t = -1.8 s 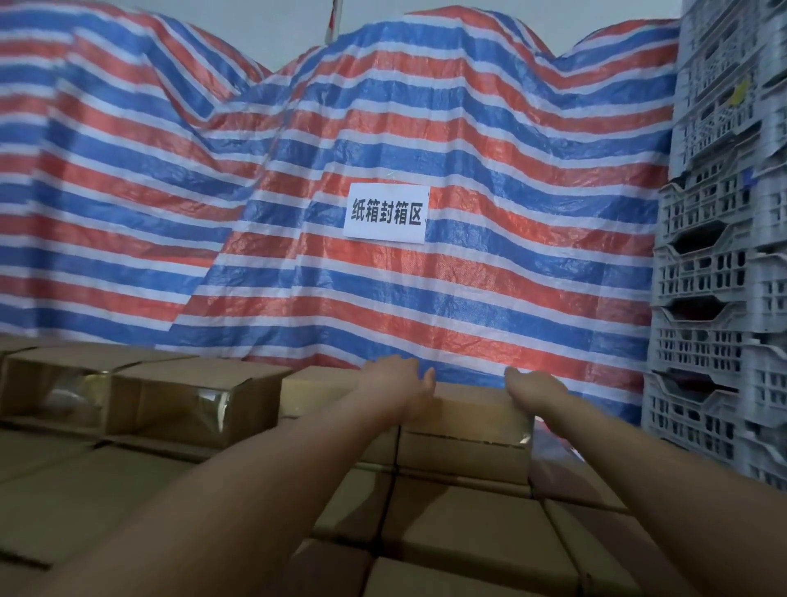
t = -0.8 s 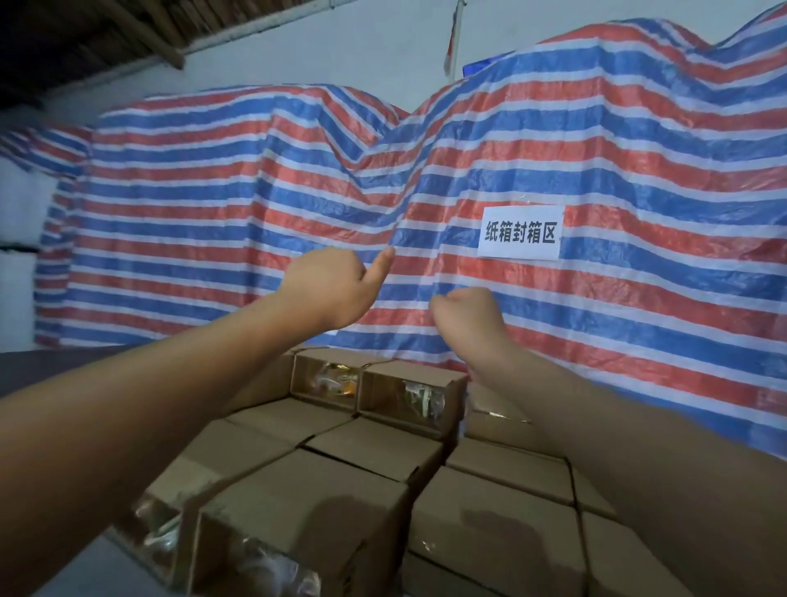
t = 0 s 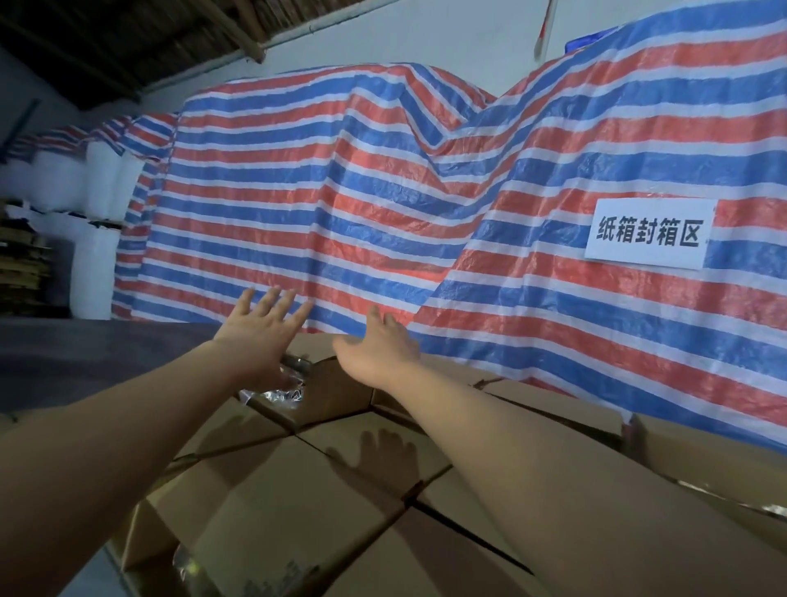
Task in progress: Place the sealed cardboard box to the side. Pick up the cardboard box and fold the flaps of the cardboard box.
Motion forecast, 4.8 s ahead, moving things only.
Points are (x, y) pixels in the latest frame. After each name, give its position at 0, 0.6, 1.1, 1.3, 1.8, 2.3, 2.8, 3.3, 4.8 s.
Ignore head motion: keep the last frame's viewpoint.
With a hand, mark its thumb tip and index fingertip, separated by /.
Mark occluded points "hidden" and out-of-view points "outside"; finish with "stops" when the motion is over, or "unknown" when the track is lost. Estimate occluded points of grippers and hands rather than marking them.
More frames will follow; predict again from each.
small brown cardboard box: (314, 384) (295, 388) (296, 369) (305, 361) (364, 328) (542, 266) outside outside hidden
left hand: (301, 374)/(309, 292) (281, 368)/(285, 321) (280, 325)/(276, 326) (291, 310)/(274, 313) (336, 216)/(342, 230) (539, 44)/(568, 138) outside unknown
right hand: (336, 333)/(370, 299) (296, 366)/(321, 349) (324, 332)/(327, 345) (331, 301)/(335, 326) (449, 234)/(442, 253) (702, 168)/(684, 205) outside unknown

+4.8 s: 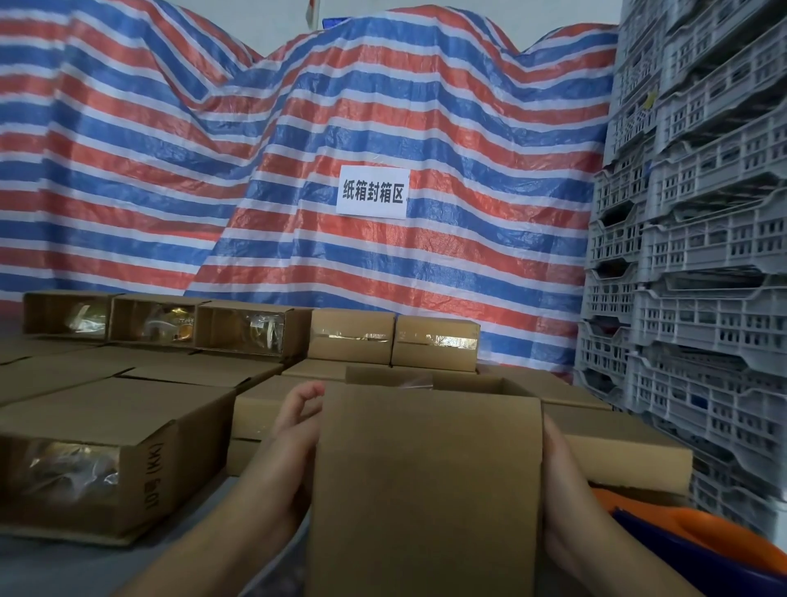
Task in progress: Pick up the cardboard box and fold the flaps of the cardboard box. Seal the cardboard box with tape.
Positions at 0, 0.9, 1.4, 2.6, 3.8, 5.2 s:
small brown cardboard box: (427, 486) (425, 483) (421, 484) (422, 488) (420, 502) (424, 528)
orange and blue tape dispenser: (695, 548) (695, 548) (695, 548) (695, 548) (695, 548) (674, 573)
right hand: (520, 409)/(485, 439) (522, 398)/(509, 384) (531, 386)/(503, 377) (499, 403)/(468, 420) (489, 424)/(479, 408) (603, 503)/(676, 537)

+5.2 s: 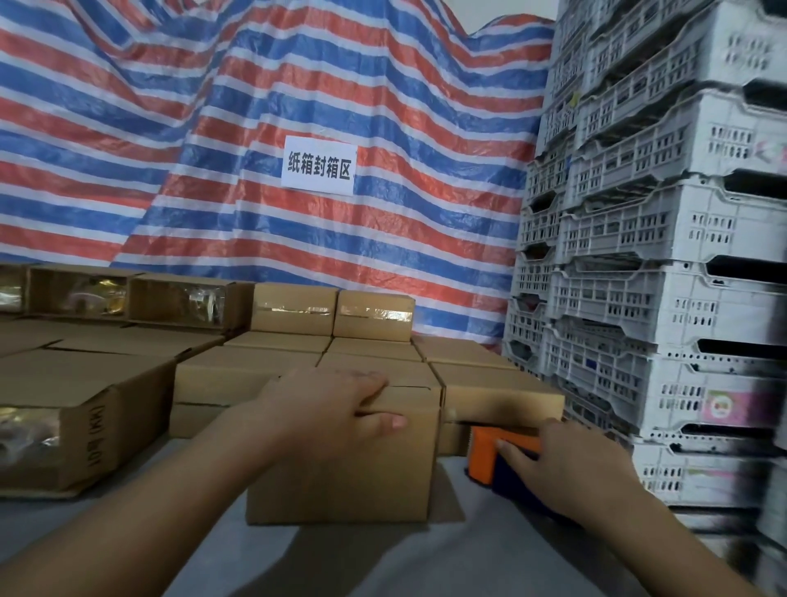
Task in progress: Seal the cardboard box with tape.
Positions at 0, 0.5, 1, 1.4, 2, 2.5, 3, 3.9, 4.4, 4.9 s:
small brown cardboard box: (347, 458) (341, 475) (338, 462) stops
orange and blue tape dispenser: (516, 468) (514, 467) (443, 309) (383, 333) (374, 334) (373, 337) (388, 337) (382, 348) (377, 355) (363, 359)
left hand: (404, 419)/(394, 369) (413, 409)/(393, 374) (342, 313)/(363, 357) (289, 299)/(341, 344) (275, 292)/(330, 326) (308, 308)/(325, 316) (283, 336)/(288, 331) (240, 367)/(247, 382) (244, 397)/(244, 401) (262, 401)/(263, 426)
right hand: (491, 436)/(540, 456) (497, 447)/(552, 469) (458, 239)/(442, 294) (373, 264)/(362, 306) (359, 263)/(360, 308) (357, 266)/(358, 306) (359, 281)/(371, 316) (341, 320)/(338, 330) (326, 321)/(336, 318) (320, 332)/(315, 339)

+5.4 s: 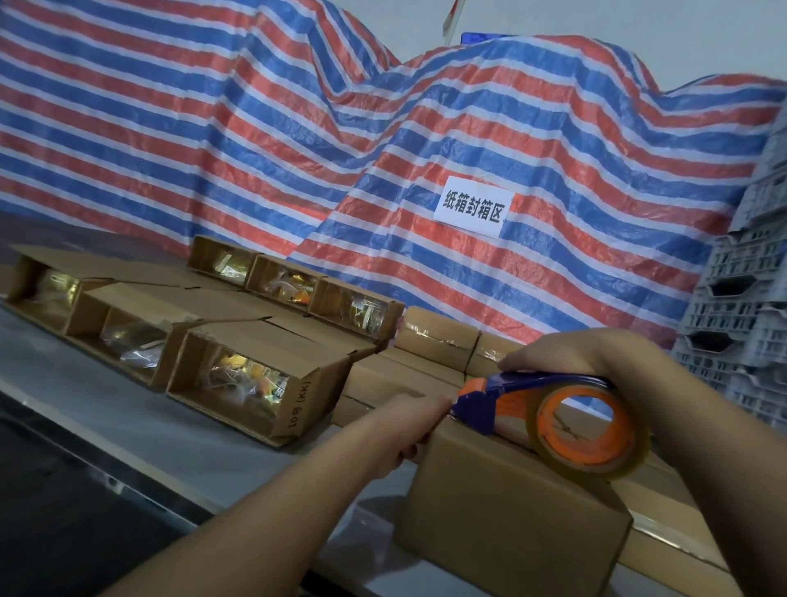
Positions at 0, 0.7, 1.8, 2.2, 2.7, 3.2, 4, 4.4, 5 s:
small brown cardboard box: (512, 511) (518, 516) (533, 522) (539, 521) (526, 510) (535, 511) (539, 527) (532, 524) (529, 524)
orange and blue tape dispenser: (563, 421) (583, 421) (726, 471) (786, 521) outside outside outside outside outside
left hand: (456, 398)/(449, 427) (448, 405)/(446, 425) (551, 487)/(515, 437) (557, 495)/(515, 451) (644, 539)/(599, 459) (650, 538)/(628, 453) (654, 539)/(632, 473) (652, 542)/(621, 469) (650, 543)/(621, 464)
right hand: (493, 359)/(490, 357) (508, 357)/(519, 383) (604, 387)/(615, 417) (628, 419)/(662, 458) (640, 431)/(667, 473) (707, 445)/(764, 504) (648, 439)/(667, 432) (699, 423)/(775, 439) (681, 528)/(738, 574)

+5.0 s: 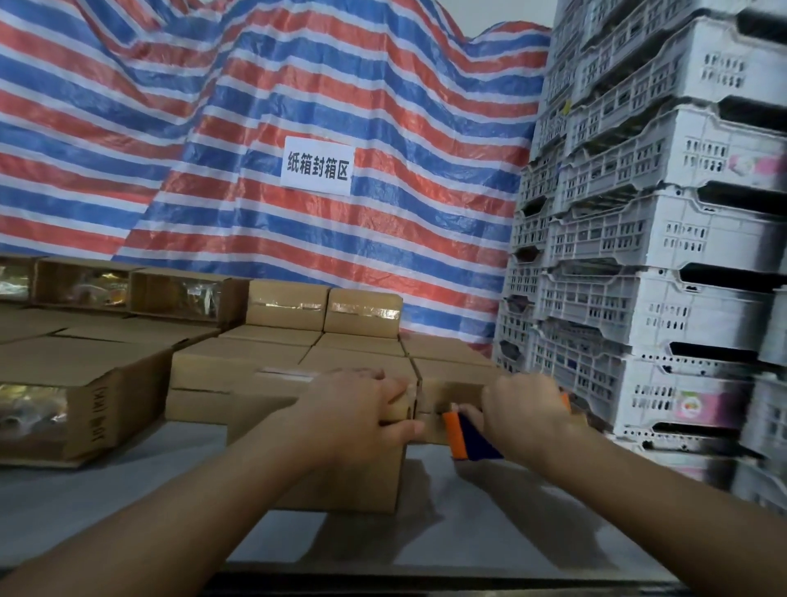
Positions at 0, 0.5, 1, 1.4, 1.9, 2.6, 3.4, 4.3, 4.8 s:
small brown cardboard box: (320, 443) (321, 442) (320, 440) (323, 443) (318, 441) (321, 442) (369, 336) (456, 294) (446, 312)
orange and blue tape dispenser: (492, 434) (501, 471) (521, 466) (521, 466) (521, 466) (521, 466) (521, 466) hidden hidden
left hand: (426, 422)/(415, 369) (426, 421)/(417, 370) (413, 450)/(410, 370) (424, 407)/(411, 327) (269, 369)/(260, 341) (255, 401)/(268, 393) (316, 275)/(314, 288) (448, 276)/(440, 274) (407, 290)/(405, 299)
right hand: (467, 403)/(499, 421) (462, 384)/(496, 420) (403, 319)/(387, 329) (431, 363)/(404, 366) (376, 414)/(392, 371) (378, 416)/(371, 400) (422, 344)/(434, 312) (478, 278)/(477, 295) (461, 293)/(465, 314)

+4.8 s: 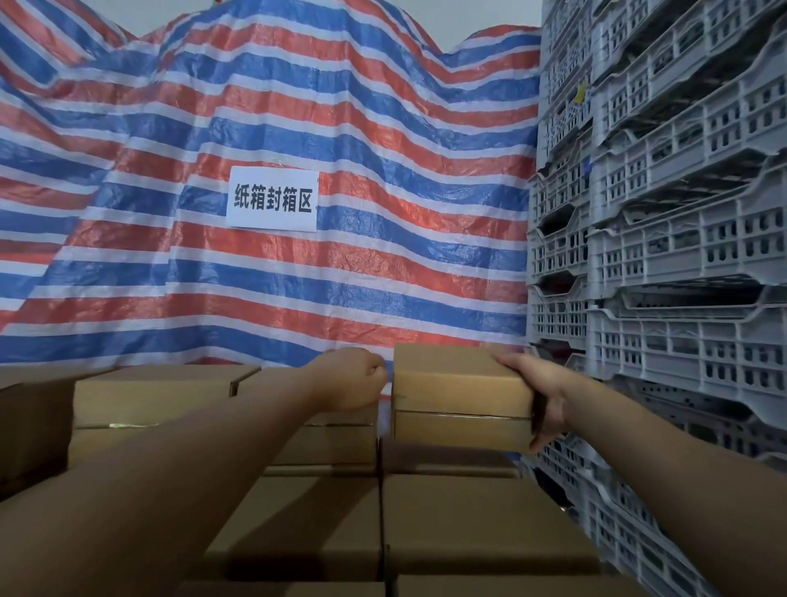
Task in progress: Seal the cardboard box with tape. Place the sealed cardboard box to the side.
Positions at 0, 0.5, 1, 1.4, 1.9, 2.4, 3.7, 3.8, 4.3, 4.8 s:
small brown cardboard box: (461, 398) (456, 402) (457, 406) (448, 420) stops
left hand: (386, 365)/(386, 379) (387, 414)/(388, 399) (390, 395)/(388, 388) (380, 371)/(384, 371) (345, 403)/(350, 358) (161, 449)/(154, 460) unknown
right hand: (484, 360)/(494, 395) (480, 370)/(488, 404) (482, 371)/(492, 405) (473, 380)/(486, 413) (472, 334)/(479, 357) (314, 443)/(325, 429) unknown

